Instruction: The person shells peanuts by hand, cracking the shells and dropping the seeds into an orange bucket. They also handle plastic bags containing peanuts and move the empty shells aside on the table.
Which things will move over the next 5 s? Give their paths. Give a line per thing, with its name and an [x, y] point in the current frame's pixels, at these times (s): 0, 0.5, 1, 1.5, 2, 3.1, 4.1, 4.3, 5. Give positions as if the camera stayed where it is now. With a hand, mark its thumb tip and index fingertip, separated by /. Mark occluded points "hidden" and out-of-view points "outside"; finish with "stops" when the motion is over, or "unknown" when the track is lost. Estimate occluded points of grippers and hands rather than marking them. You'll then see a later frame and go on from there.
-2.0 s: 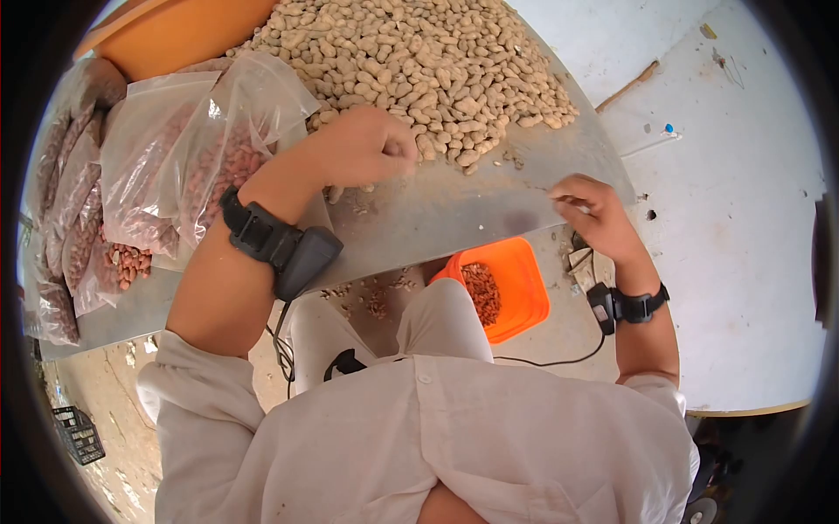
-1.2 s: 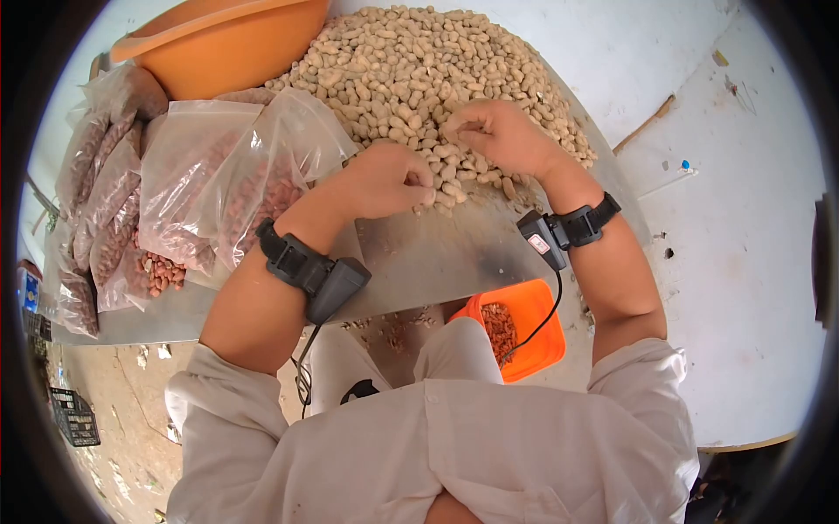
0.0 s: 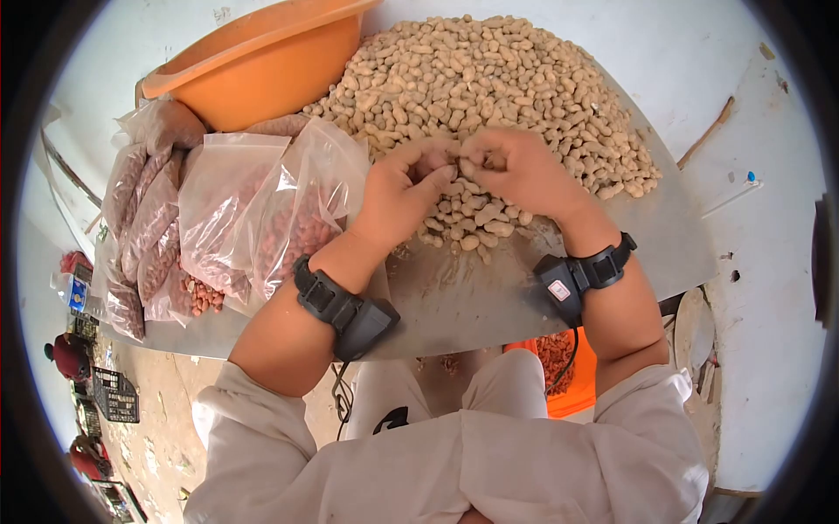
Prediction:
left hand: [449, 176]/[450, 148] [449, 154]/[454, 152] [460, 168]/[460, 174] [456, 166]/[464, 177] [443, 143]/[458, 161] [440, 145]/[449, 161] [444, 142]/[450, 162] [437, 142]/[444, 163] [415, 150]/[441, 157]
right hand: [477, 167]/[471, 157] [463, 168]/[454, 146] [452, 181]/[437, 164] [449, 177]/[436, 167] [448, 164]/[440, 147] [453, 170]/[445, 155] [452, 171]/[447, 158] [456, 166]/[448, 152] [455, 170]/[438, 149]

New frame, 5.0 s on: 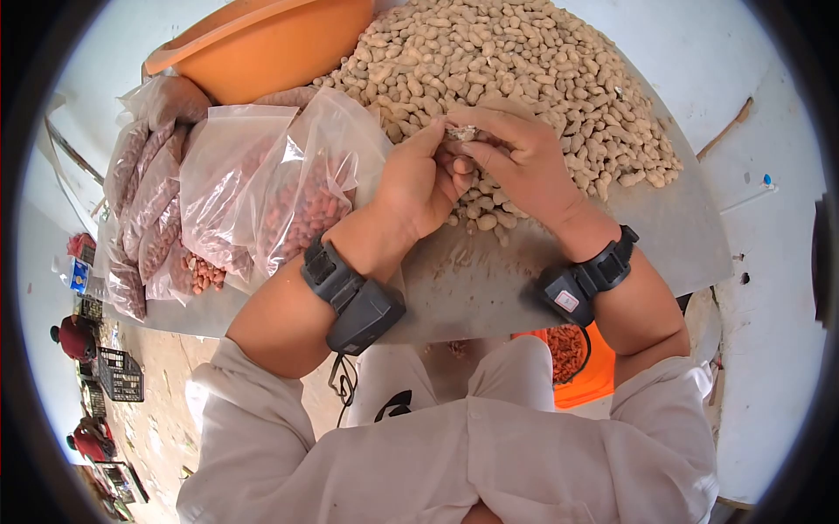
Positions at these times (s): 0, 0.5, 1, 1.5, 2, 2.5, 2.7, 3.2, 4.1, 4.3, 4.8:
tan peanut pod: [461, 132] [531, 117] [519, 170] hidden hidden hidden hidden hidden hidden hidden hidden
tan peanut pod: hidden [504, 192] [498, 192] [479, 135] [475, 131] [476, 125] [481, 121] [485, 115] [467, 132] [464, 128] [549, 114]
red peanut kernels: hidden hidden hidden hidden hidden hidden hidden [475, 123] [457, 154] [451, 158] hidden
left hand: [431, 121]/[460, 129] [422, 107]/[449, 110] [438, 115]/[455, 113] [487, 147]/[493, 126] [482, 130]/[483, 136] [470, 122]/[482, 135] [463, 118]/[478, 128] [459, 119]/[475, 125] [452, 134]/[458, 144] [451, 131]/[462, 146] [427, 110]/[440, 117]
right hand: [475, 143]/[458, 120] [533, 93]/[518, 86] [510, 188]/[511, 176] [494, 138]/[484, 145] [471, 143]/[456, 124] [470, 136]/[463, 118] [476, 133]/[467, 113] [484, 125]/[478, 111] [480, 145]/[467, 131] [482, 138]/[472, 125] [558, 79]/[536, 78]

